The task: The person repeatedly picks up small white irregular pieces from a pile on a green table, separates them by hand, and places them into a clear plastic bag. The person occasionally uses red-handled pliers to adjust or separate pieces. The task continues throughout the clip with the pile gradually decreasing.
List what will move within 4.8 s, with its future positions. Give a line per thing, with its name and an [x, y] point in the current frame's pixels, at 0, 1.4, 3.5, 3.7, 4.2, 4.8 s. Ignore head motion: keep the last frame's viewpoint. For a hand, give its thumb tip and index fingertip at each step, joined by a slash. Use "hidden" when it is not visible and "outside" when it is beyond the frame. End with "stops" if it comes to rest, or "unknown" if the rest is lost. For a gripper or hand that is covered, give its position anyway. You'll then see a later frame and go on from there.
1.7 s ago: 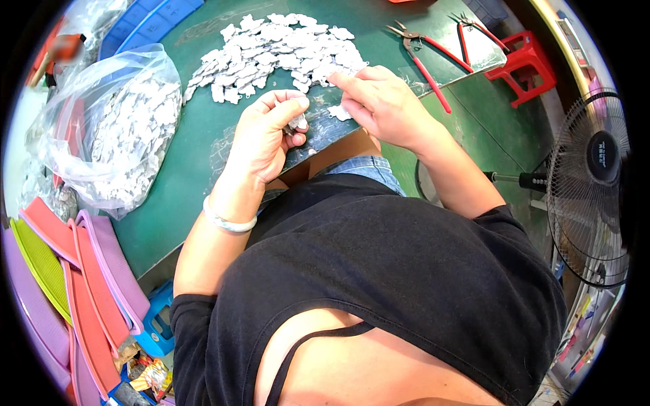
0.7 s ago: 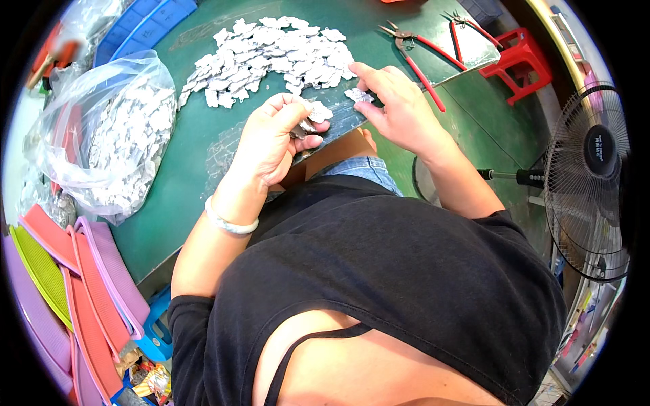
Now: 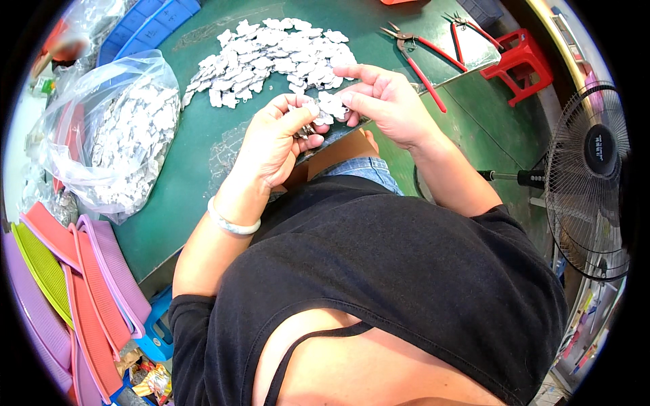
handful of white flat pieces: hidden hidden [245, 117] [248, 114] [238, 123] [238, 140]
left hand: [315, 106]/[310, 104] [269, 92]/[281, 59] [243, 100]/[244, 96] [247, 104]/[249, 97] [230, 110]/[233, 108] [237, 115]/[236, 110]
right hand: [345, 98]/[333, 76] [314, 87]/[294, 57] [298, 105]/[268, 79] [292, 93]/[275, 66] [283, 109]/[249, 90] [263, 98]/[249, 76]

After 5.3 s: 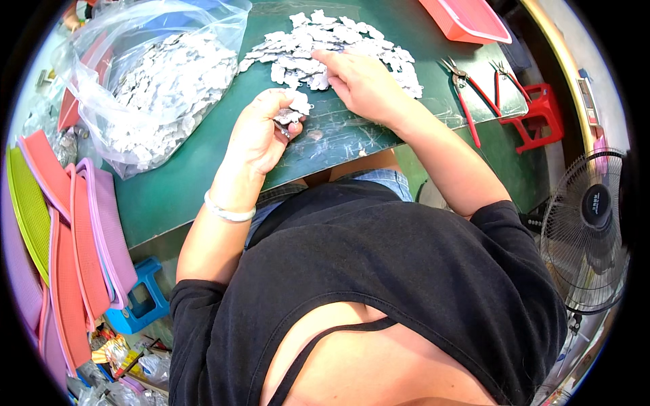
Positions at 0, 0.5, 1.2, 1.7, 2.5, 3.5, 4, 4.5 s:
handful of white flat pieces: [288, 117] [287, 122] [280, 117] [272, 118] [290, 123] [294, 112] [296, 115] [284, 119]
left hand: [287, 94]/[291, 93] [291, 88]/[291, 91] [277, 86]/[287, 86] [272, 92]/[277, 86] [297, 91]/[295, 93] [305, 98]/[302, 95] [300, 100]/[296, 90] [282, 94]/[289, 93]
right hand: [334, 80]/[318, 57] [323, 76]/[312, 50] [336, 97]/[307, 71] [325, 89]/[318, 57] [335, 93]/[320, 62] [335, 89]/[322, 55] [354, 102]/[336, 71] [369, 106]/[343, 81]

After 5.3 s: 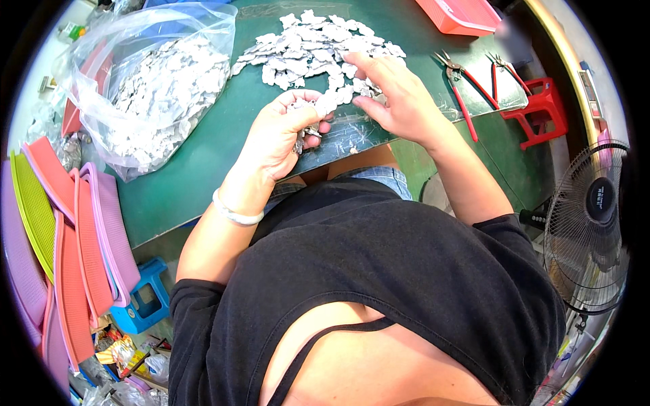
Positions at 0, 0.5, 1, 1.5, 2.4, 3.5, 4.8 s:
handful of white flat pieces: [308, 128] [299, 109] [167, 54] hidden hidden hidden hidden
small white flat piece: hidden [326, 97] outside hidden hidden hidden hidden
left hand: [322, 107]/[319, 99] [318, 107]/[313, 97] [187, 36]/[185, 25] [119, 51]/[116, 43] [348, 86]/[343, 80] outside [329, 78]/[340, 83]
right hand: [365, 97]/[349, 57] [348, 96]/[339, 56] outside [353, 40]/[339, 19] [380, 73]/[375, 46] [382, 52]/[377, 36] [367, 77]/[353, 52]

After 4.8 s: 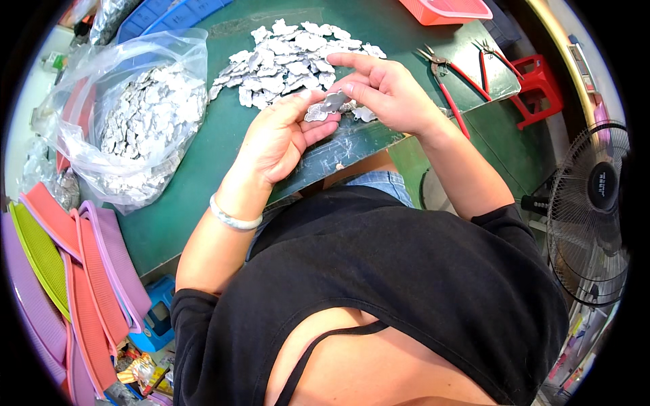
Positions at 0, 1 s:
small white flat piece: [316, 113] [269, 139]
left hand: [306, 94]/[319, 96] [275, 125]/[279, 109]
right hand: [346, 88]/[328, 62] [293, 46]/[274, 36]

